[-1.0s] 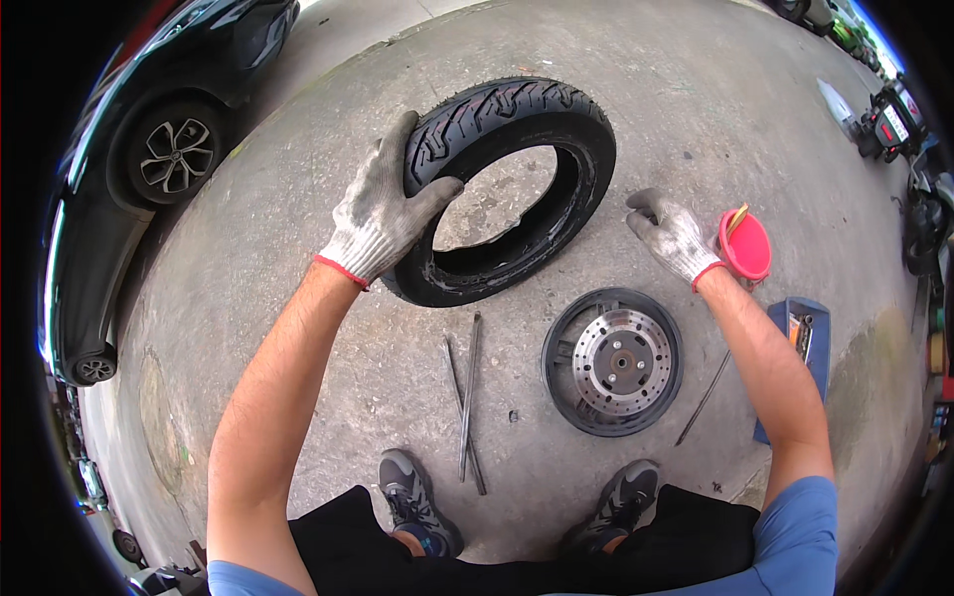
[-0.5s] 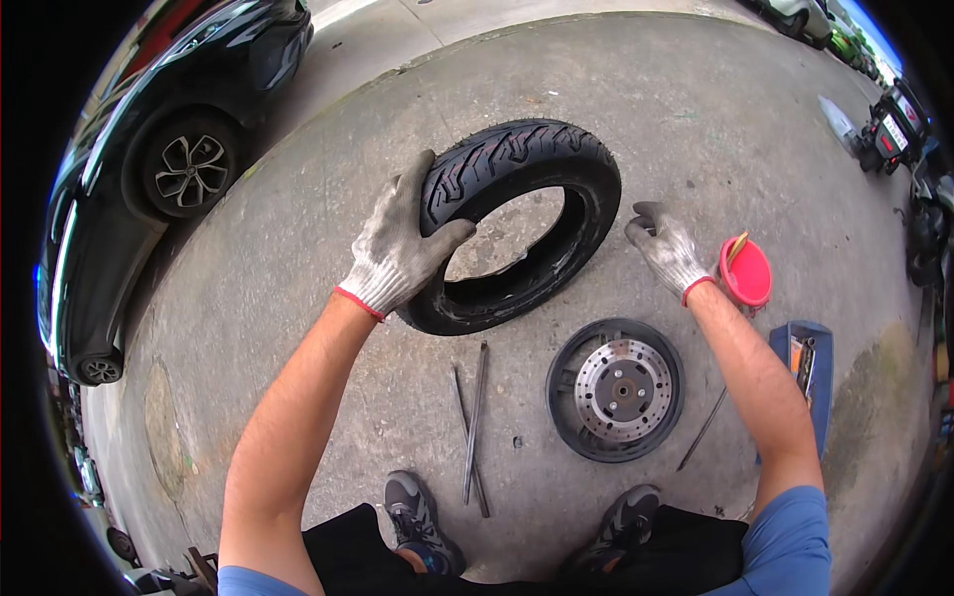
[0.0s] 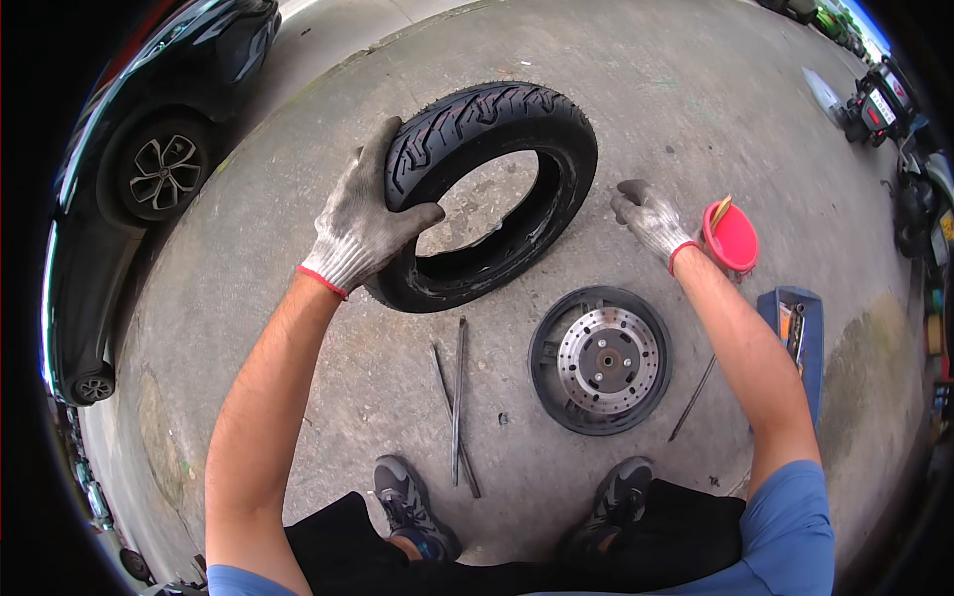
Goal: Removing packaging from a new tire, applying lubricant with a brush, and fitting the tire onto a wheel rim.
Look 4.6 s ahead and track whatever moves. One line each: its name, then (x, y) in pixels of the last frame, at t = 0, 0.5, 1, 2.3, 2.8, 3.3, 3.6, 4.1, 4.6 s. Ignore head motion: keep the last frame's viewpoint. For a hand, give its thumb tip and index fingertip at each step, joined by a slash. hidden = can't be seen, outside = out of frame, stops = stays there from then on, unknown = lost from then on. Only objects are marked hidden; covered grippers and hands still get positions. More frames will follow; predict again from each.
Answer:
black treaded scooter tire: (480, 197) (480, 226) (597, 344) (604, 370) (622, 373) (611, 382) (605, 382) (559, 398) (458, 401)
left hand: (430, 212)/(392, 126) (378, 207)/(342, 110) (489, 270)/(475, 248) (621, 344)/(645, 308) (557, 275)/(539, 265) (534, 284)/(518, 274) (512, 272)/(510, 277) (460, 383)/(437, 290) (358, 424)/(332, 329)
right hand: (617, 200)/(625, 187) (664, 197)/(643, 209) (760, 331)/(725, 329) (694, 409)/(690, 397) (695, 425)/(699, 407) (694, 434)/(693, 412) (679, 443)/(691, 408) (621, 475)/(636, 410) (628, 380)/(626, 373)

